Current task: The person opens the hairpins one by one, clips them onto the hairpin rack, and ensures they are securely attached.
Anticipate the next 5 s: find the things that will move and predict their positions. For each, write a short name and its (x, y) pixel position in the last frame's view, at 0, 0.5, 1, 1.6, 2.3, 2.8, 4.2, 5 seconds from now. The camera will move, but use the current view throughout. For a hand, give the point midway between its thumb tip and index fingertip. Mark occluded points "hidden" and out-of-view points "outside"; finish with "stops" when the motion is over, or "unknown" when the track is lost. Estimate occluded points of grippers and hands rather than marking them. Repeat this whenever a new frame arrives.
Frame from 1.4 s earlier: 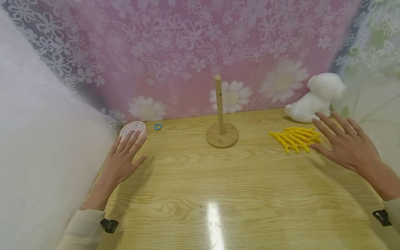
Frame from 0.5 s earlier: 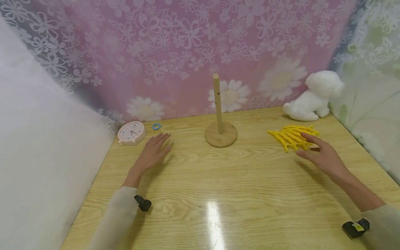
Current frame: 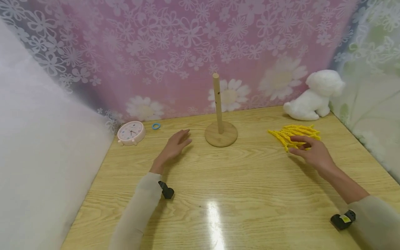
yellow hair clip: (279, 138) (280, 138) (266, 140) (263, 140) (255, 131) (244, 125) (225, 130) (224, 130)
left hand: (194, 134) (215, 132) stops
right hand: (292, 143) (288, 146) (278, 146) (276, 144) (268, 131) (257, 126) (236, 127) (236, 127)

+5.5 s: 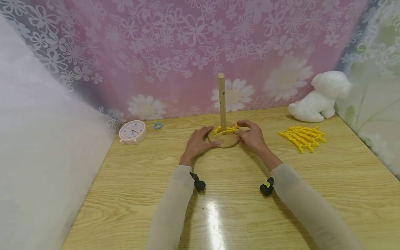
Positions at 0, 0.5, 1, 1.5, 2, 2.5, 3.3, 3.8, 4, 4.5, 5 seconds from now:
yellow hair clip: (292, 140) (292, 140) (292, 140) (291, 140) (278, 142) (275, 144) (273, 140) (262, 131) (255, 127) (239, 125) (229, 127)
right hand: (240, 127) (256, 130) (284, 133) (302, 142) (292, 145) (289, 148) (287, 137) (275, 130) (269, 128) (253, 125) (243, 125)

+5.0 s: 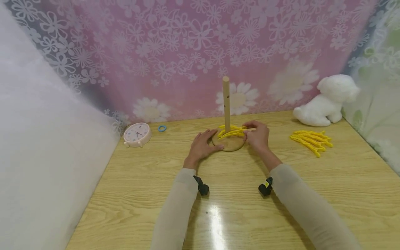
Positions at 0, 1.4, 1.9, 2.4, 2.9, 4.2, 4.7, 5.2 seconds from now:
yellow hair clip: (306, 144) (306, 144) (306, 144) (306, 144) (305, 144) (296, 146) (294, 146) (291, 143)
right hand: (247, 129) (245, 129) (257, 135) (282, 142) (308, 145) (310, 151) (310, 147) (306, 140)

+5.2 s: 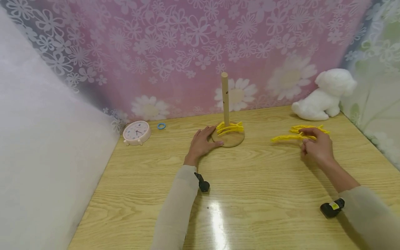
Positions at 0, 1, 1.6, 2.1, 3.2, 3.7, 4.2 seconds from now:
yellow hair clip: (290, 138) (258, 119) (239, 118) (233, 122) stops
right hand: (305, 135) (270, 120) (251, 117) (247, 120) (243, 121) (251, 123) (286, 126)

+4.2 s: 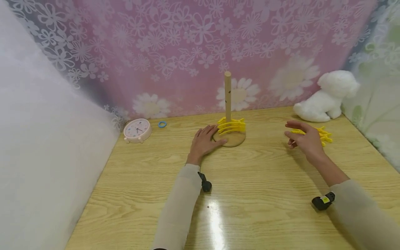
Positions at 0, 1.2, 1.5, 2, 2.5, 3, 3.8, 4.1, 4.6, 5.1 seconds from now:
yellow hair clip: hidden (306, 137) (297, 137) (296, 137) (294, 132) (276, 125) (246, 116) (236, 116) (234, 118) (233, 119)
right hand: (289, 127) (319, 139) (312, 139) (309, 142) (307, 133) (288, 125) (257, 117) (250, 116) (246, 117) (245, 118)

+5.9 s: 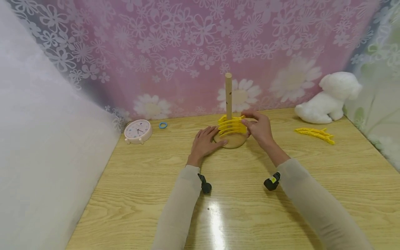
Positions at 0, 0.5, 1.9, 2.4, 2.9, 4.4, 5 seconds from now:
yellow hair clip: (316, 134) (316, 134) (316, 135) (311, 139) (304, 142) (271, 116) (249, 113)
right hand: (245, 117) (262, 122) (332, 138) (326, 144) (319, 145) (283, 116) (262, 115)

